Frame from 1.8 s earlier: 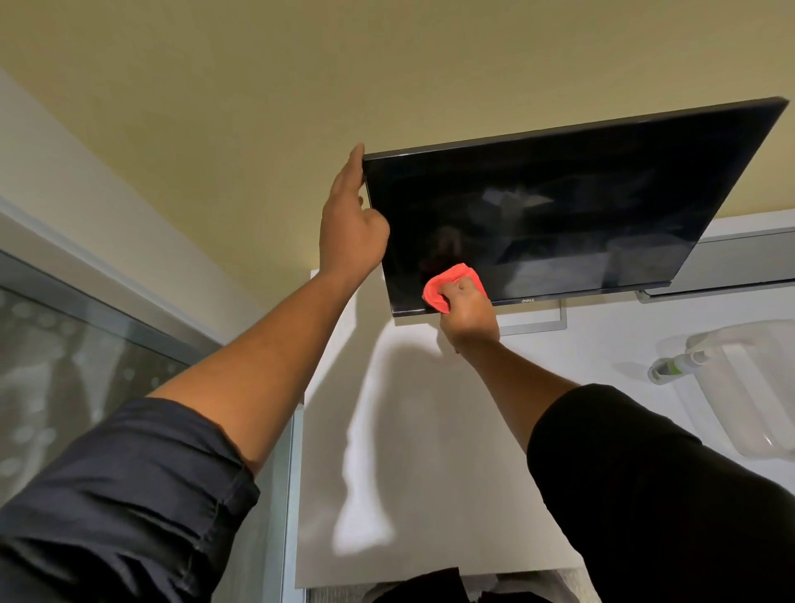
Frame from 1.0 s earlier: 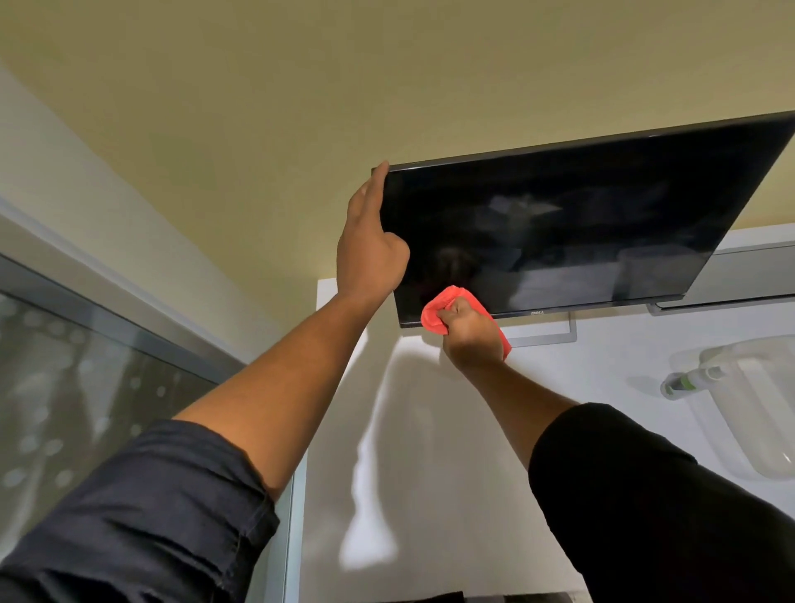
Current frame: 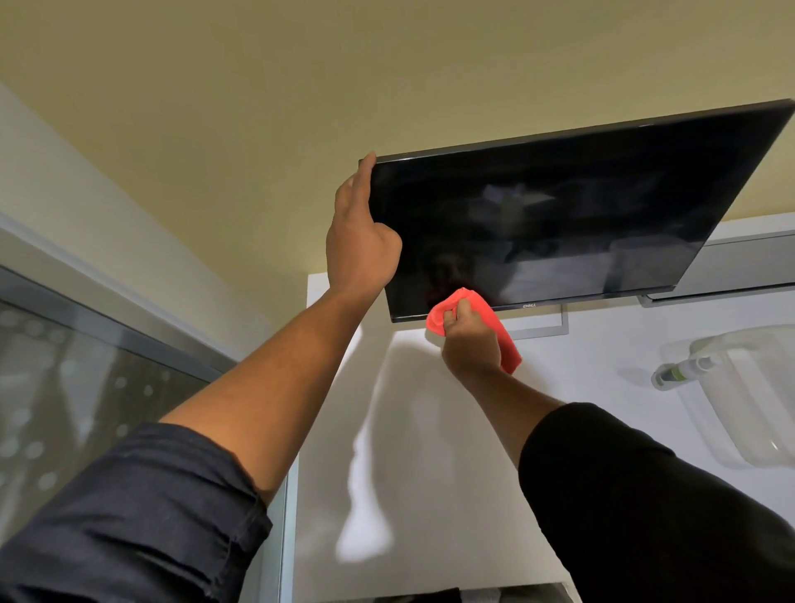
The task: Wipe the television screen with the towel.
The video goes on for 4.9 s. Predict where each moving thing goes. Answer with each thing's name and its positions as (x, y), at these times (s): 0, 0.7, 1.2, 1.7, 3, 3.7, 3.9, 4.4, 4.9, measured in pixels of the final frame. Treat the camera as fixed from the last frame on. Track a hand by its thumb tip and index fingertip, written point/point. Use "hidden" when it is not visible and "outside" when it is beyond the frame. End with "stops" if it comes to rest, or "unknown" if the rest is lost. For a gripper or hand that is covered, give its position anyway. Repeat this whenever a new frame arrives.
red towel: (472, 318) (441, 319) (482, 282) (518, 254) (597, 208) (615, 273) (595, 287) (608, 190) (633, 240)
left hand: (369, 235)/(369, 159) (370, 234)/(368, 157) (383, 224)/(379, 153) (410, 216)/(413, 147) (477, 203)/(488, 136) (520, 191)/(536, 126) (532, 187)/(549, 123) (554, 185)/(567, 121) (556, 182)/(577, 120)
right hand: (466, 360)/(456, 334) (438, 340)/(424, 328) (479, 310)/(468, 293) (520, 279)/(514, 262) (577, 231)/(596, 186) (607, 274)/(628, 255) (611, 275)/(623, 262) (595, 207)/(601, 176) (643, 234)/(668, 214)

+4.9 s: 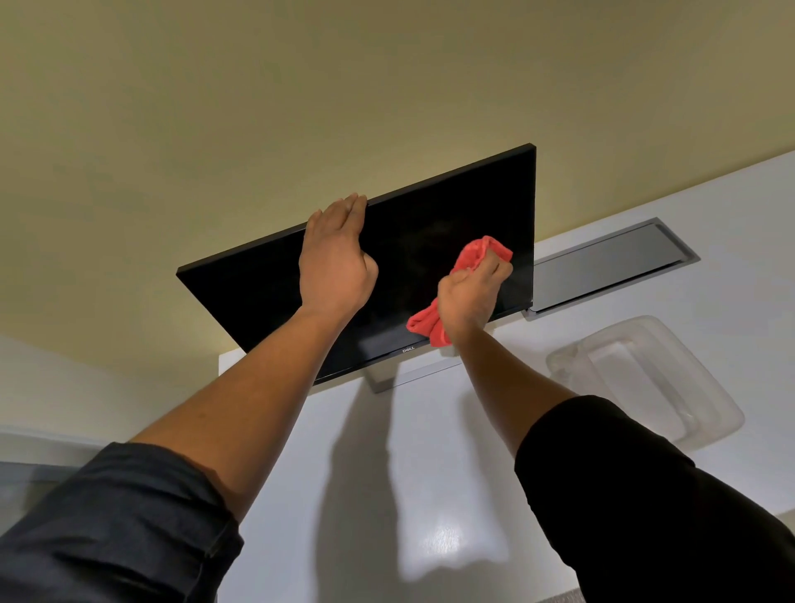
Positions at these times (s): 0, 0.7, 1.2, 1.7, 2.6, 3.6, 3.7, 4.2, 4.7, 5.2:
red towel: (460, 280) (464, 227) (481, 264) (499, 213) (506, 218) (484, 324) (474, 330) (492, 318) (481, 303) (479, 303)
left hand: (349, 256)/(356, 199) (393, 241)/(402, 182) (406, 235)/(417, 176) (412, 230)/(422, 172) (414, 230)/(424, 175) (413, 229)/(423, 174) (413, 228)/(425, 174) (410, 229)/(423, 174) (407, 235)/(423, 173) (342, 262)/(351, 199)
right hand: (464, 273)/(483, 250) (469, 215)/(481, 193) (510, 241)/(529, 223) (514, 195)/(523, 168) (507, 210)/(518, 187) (486, 308)/(511, 303) (475, 321)/(499, 309) (492, 306)/(508, 296) (470, 316)/(477, 299) (464, 324)/(467, 305)

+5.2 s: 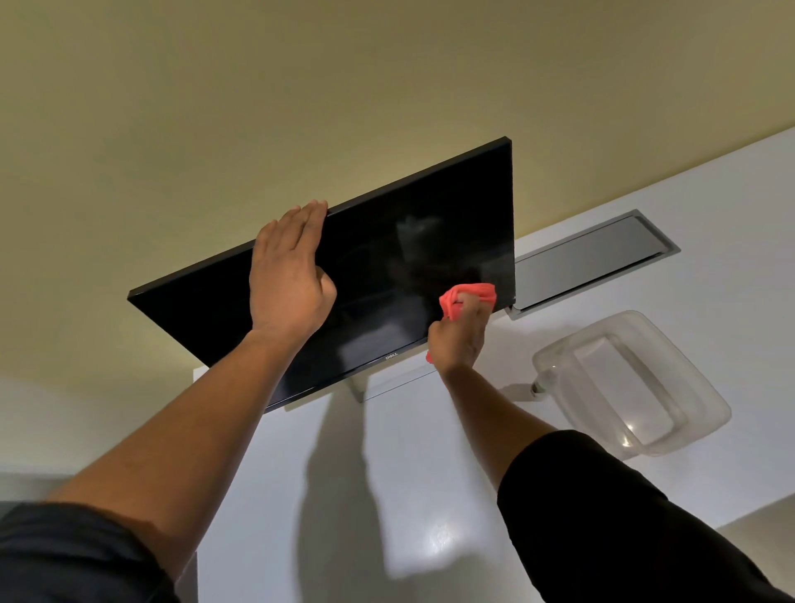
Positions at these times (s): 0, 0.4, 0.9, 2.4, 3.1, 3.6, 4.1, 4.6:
red towel: (460, 306) (434, 319) (374, 303) (373, 315) (281, 296) (409, 272) (287, 294) (271, 348)
left hand: (310, 271)/(316, 204) (307, 273)/(314, 204) (309, 268)/(314, 204) (207, 313)/(206, 247) (209, 313)/(205, 248) (208, 314)/(207, 248) (200, 316)/(206, 248) (150, 339)/(142, 272)
right hand: (445, 329)/(447, 309) (435, 324)/(436, 305) (357, 334)/(356, 307) (365, 331)/(366, 309) (277, 334)/(259, 299) (419, 256)/(440, 224) (281, 332)/(268, 296) (264, 365)/(240, 350)

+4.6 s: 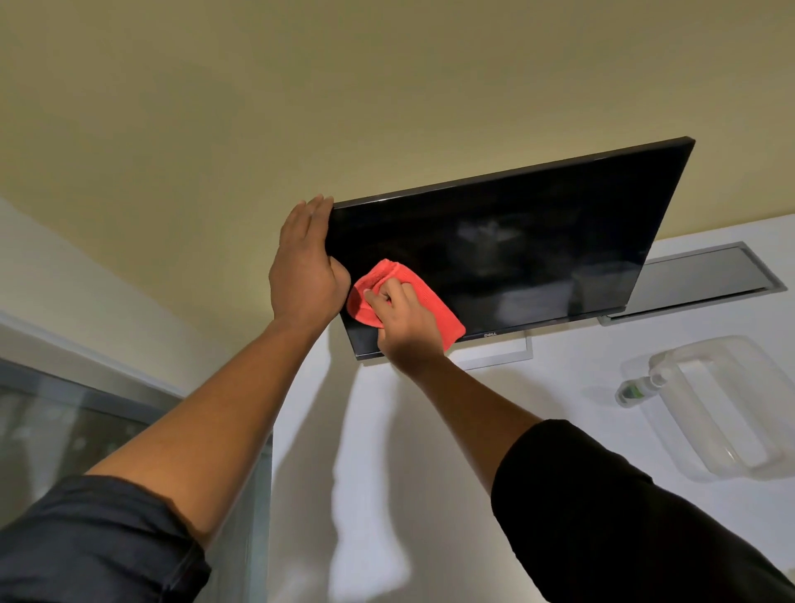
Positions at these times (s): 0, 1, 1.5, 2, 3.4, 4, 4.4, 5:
red towel: (404, 298) (412, 346) (453, 344) (443, 342) (440, 234) (396, 276) (398, 222) (423, 270)
left hand: (318, 263)/(324, 199) (336, 336)/(337, 299) (353, 361)/(351, 331) (353, 359)/(351, 333) (331, 321)/(340, 272) (329, 326)/(349, 278) (331, 329)/(345, 272) (327, 306)/(339, 263)
right hand: (395, 313)/(373, 295) (388, 374)/(370, 346) (433, 367)/(422, 339) (430, 368)/(412, 341) (419, 257)/(422, 220) (381, 308)/(359, 279) (382, 253)/(377, 210) (411, 306)/(386, 276)

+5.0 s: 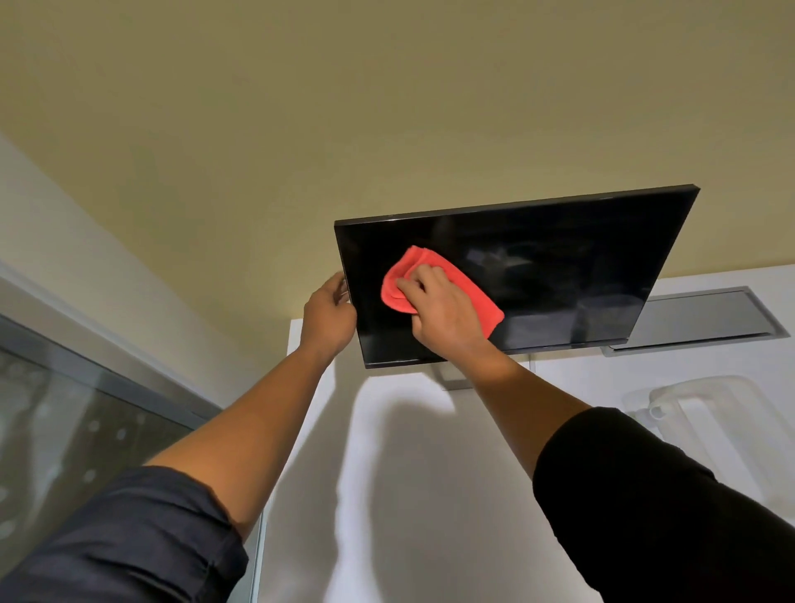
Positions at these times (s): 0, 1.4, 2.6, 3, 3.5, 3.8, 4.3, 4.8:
red towel: (441, 286) (544, 267) (523, 322) (481, 320) (516, 320) (452, 326) (396, 348) (421, 367)
left hand: (349, 312)/(363, 273) (462, 253)/(477, 197) (470, 249)/(487, 198) (425, 253)/(441, 203) (370, 258)/(383, 207) (353, 263)/(371, 211) (352, 262)/(366, 210) (367, 271)/(383, 218)
right hand: (427, 319)/(406, 289) (522, 294)/(526, 265) (499, 337)/(507, 318) (463, 342)/(465, 323) (487, 333)/(495, 319) (429, 341)/(436, 324) (394, 344)/(390, 327) (430, 342)/(428, 323)

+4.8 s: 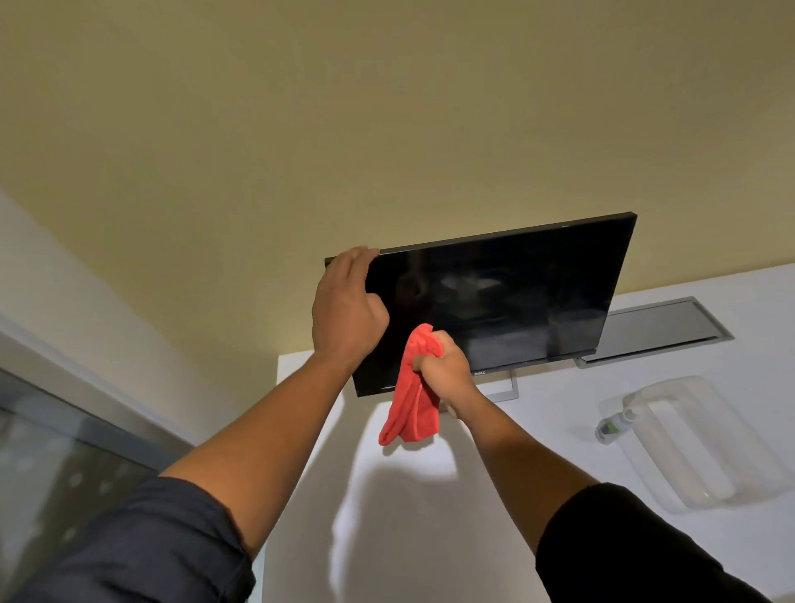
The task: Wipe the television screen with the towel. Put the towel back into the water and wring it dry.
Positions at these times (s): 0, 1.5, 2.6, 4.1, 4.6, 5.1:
red towel: (414, 388) (534, 416) (726, 421) (718, 427) (739, 442) (750, 431)
left hand: (359, 300)/(370, 253) (517, 383)/(523, 389) (695, 390)/(669, 392) (714, 434)/(669, 416) (718, 407)/(710, 414) (643, 379)/(646, 368)
right hand: (420, 363)/(417, 346) (548, 414)/(554, 401) (760, 437)/(749, 420) unknown

